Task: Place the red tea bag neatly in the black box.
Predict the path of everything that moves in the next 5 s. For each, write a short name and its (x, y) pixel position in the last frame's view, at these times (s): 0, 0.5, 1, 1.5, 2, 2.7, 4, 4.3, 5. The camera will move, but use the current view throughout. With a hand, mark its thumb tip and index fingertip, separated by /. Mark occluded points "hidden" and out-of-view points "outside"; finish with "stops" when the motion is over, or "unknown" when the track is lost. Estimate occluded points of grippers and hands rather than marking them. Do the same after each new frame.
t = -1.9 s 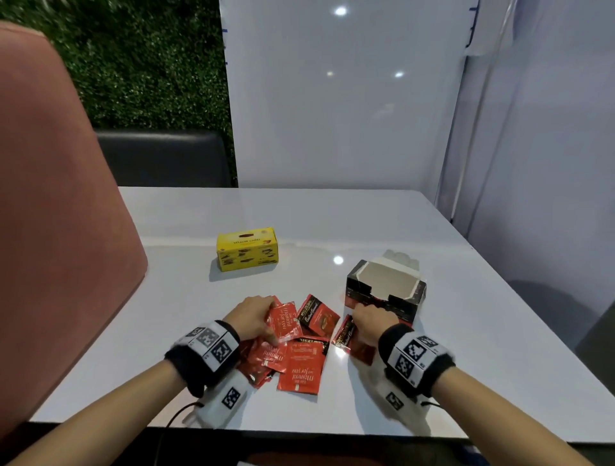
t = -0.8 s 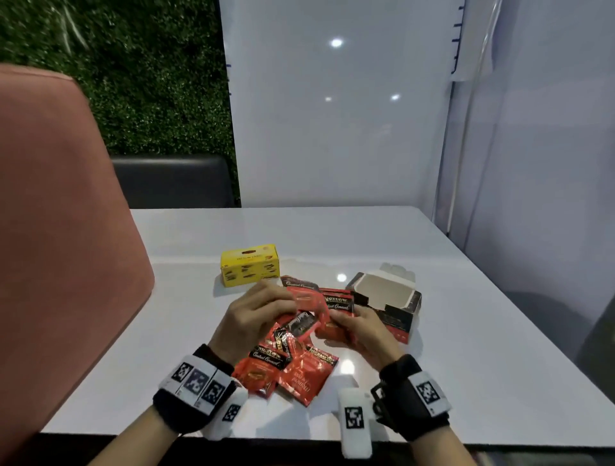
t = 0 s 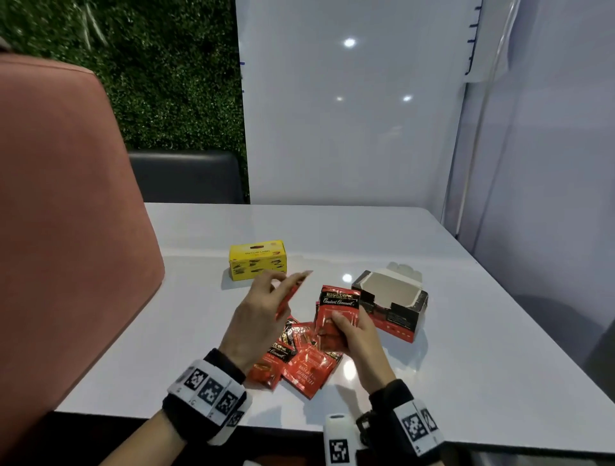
bunch of red tea bags: (337, 315) (332, 319) (288, 328) (303, 358) (315, 342) (382, 291) (369, 297) (369, 295) (366, 289)
left hand: (286, 309)/(304, 269) (325, 344)/(329, 302) (294, 310)/(311, 324) (326, 349)/(340, 346) (312, 372)/(325, 347) (355, 311)/(374, 267) (352, 308)/(374, 262) (296, 318)/(310, 296) (272, 344)/(259, 319)
right hand: (333, 309)/(332, 302) (325, 310)/(321, 307) (298, 310)/(304, 310) (304, 377)/(281, 313) (316, 350)/(299, 314) (386, 285)/(375, 280) (377, 300)/(366, 298) (354, 300)/(346, 301) (329, 369)/(336, 349)

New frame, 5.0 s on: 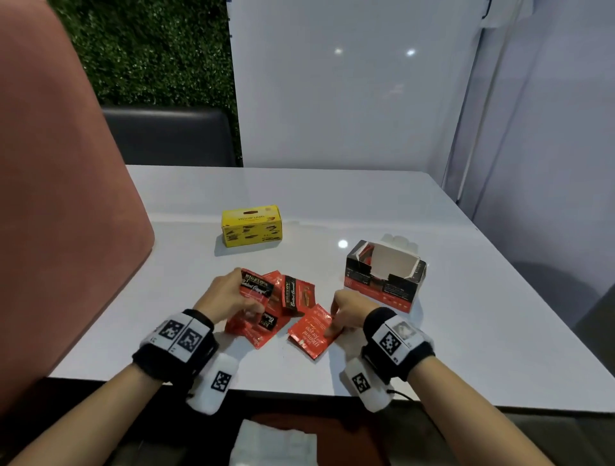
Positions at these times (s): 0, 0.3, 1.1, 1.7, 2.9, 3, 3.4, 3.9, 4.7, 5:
bunch of red tea bags: (257, 290) (244, 275) (271, 268) (288, 276) (297, 278) (298, 282) (280, 280) (289, 299) (392, 248) (377, 268)
left hand: (267, 311)/(254, 286) (253, 282)/(251, 271) (269, 271)/(275, 265) (272, 274)/(280, 271) (299, 277)/(294, 278) (290, 273)/(280, 278) (298, 271)/(312, 278) (311, 315)/(329, 307) (347, 271)/(357, 221) (358, 274)/(377, 246)
right hand: (325, 334)/(333, 315) (336, 309)/(337, 306) (315, 281)/(306, 269) (312, 271)/(324, 260) (290, 283)/(301, 264) (295, 284)/(303, 263) (289, 270)/(287, 242) (288, 332)/(264, 280) (395, 237)/(386, 231) (385, 266)/(359, 257)

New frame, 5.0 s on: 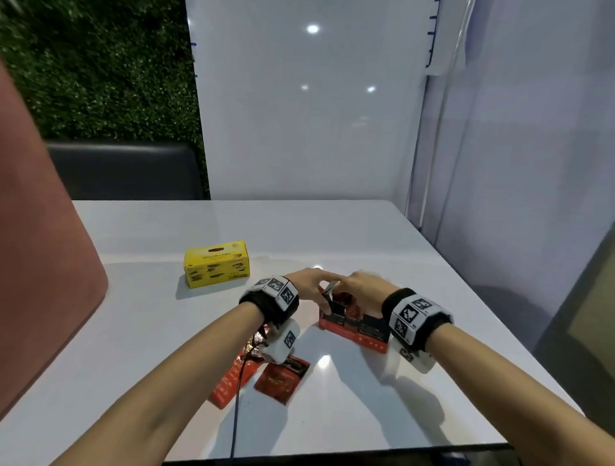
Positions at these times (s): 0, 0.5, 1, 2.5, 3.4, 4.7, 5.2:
bunch of red tea bags: (346, 305) (336, 292) (337, 300) stops
bunch of red tea bags: hidden hidden (282, 376) (276, 339) (267, 335) (275, 351) (273, 374)
bunch of red tea bags: (235, 375) (235, 375) (235, 375) (236, 330) (237, 337) (229, 339) (229, 339)
left hand: (327, 312)/(345, 281) (327, 313)/(340, 277) (243, 323)/(231, 319) (243, 311)/(241, 304) (230, 314)/(252, 311) (261, 339)/(279, 349) (292, 362)/(311, 364)
right hand: (354, 302)/(328, 294) (342, 302)/(334, 289) (293, 321)/(289, 305) (270, 334)/(273, 329) (271, 333)/(276, 328) (295, 343)/(296, 318) (273, 352)/(268, 335)

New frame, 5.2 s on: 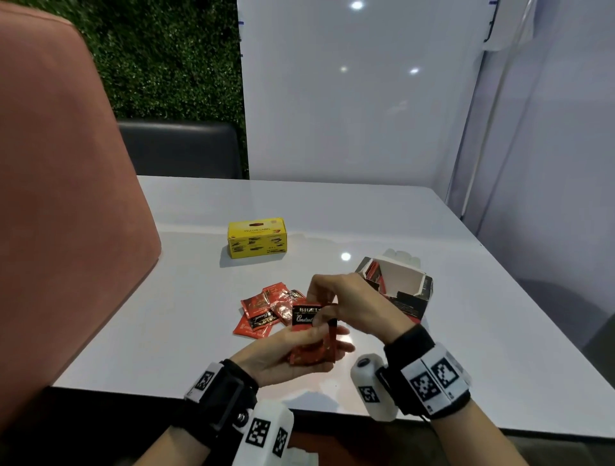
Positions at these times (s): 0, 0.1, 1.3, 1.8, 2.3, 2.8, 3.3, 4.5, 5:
bunch of red tea bags: (313, 334) (310, 330) (395, 279) (382, 279) stops
bunch of red tea bags: (266, 309) (266, 309) (266, 309) (266, 309) (266, 309) (273, 312) (273, 307) (289, 268) (293, 267)
left hand: (333, 325)/(348, 331) (331, 340)/(342, 333) (365, 300)/(361, 237) (363, 302)/(364, 251) (361, 305)/(370, 261) (261, 298)/(250, 285) (265, 327)/(251, 296) (249, 283)/(260, 250) (286, 269)/(290, 272)
right hand: (313, 317)/(309, 301) (311, 314)/(308, 292) (401, 272)/(384, 266) (397, 267)/(389, 261) (384, 293)/(373, 273) (325, 267)/(322, 270) (291, 314)/(289, 288) (311, 259)/(308, 255) (303, 257)/(304, 253)

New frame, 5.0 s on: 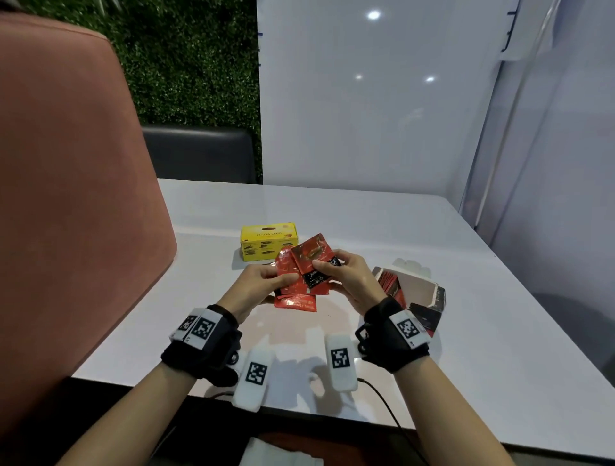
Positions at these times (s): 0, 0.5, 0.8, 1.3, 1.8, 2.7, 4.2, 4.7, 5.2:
bunch of red tea bags: (304, 272) (308, 277) (308, 278) (307, 279) (316, 293) (321, 296) (340, 295) (344, 293) (349, 301)
left hand: (297, 273)/(300, 277) (301, 275)/(302, 277) (297, 278)/(299, 280) (306, 286)/(305, 287) (308, 284)/(312, 294) (314, 286)/(316, 297) (320, 291)/(326, 282) (324, 290)/(337, 288) (294, 276)/(291, 271)
right hand: (314, 262)/(315, 258) (322, 266)/(323, 266) (325, 270)/(327, 269) (324, 269)/(327, 265) (343, 289)/(342, 287) (333, 269)/(350, 241) (356, 293)/(357, 284) (357, 290)/(364, 280) (364, 296)/(355, 287)

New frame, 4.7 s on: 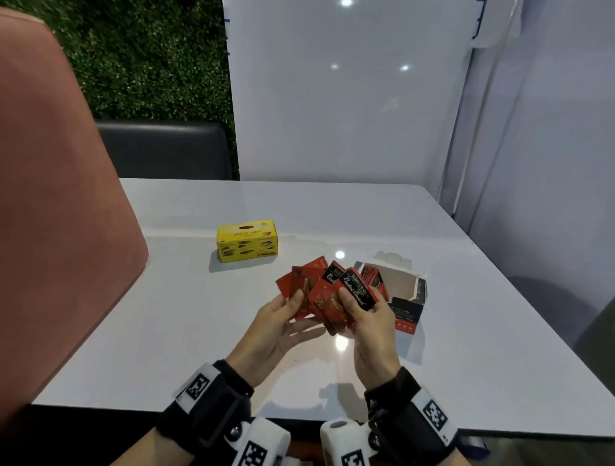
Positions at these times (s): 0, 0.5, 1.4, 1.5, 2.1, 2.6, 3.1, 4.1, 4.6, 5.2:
black and red tea box: (394, 296) (394, 296) (394, 296) (394, 296) (394, 296) (394, 296) (394, 296) (374, 305) (340, 305) (324, 308)
bunch of red tea bags: (325, 293) (329, 301) (315, 320) (301, 321) (291, 308) (277, 331) (321, 309) (367, 284) (336, 297) (336, 297)
left hand: (304, 292)/(318, 288) (272, 279)/(269, 274) (271, 274)/(305, 280) (301, 291)/(324, 297) (282, 288)/(313, 292) (296, 311)/(309, 308) (338, 347)/(338, 330) (354, 307)/(340, 249) (317, 323)/(312, 278) (302, 330)/(301, 279)
right hand: (338, 289)/(345, 278) (345, 296)/(337, 286) (317, 314)/(314, 303) (302, 315)/(305, 301) (302, 290)/(307, 263) (285, 372)/(260, 281) (315, 334)/(293, 275) (374, 301)/(360, 294) (368, 249)/(373, 245) (343, 287)/(329, 270)

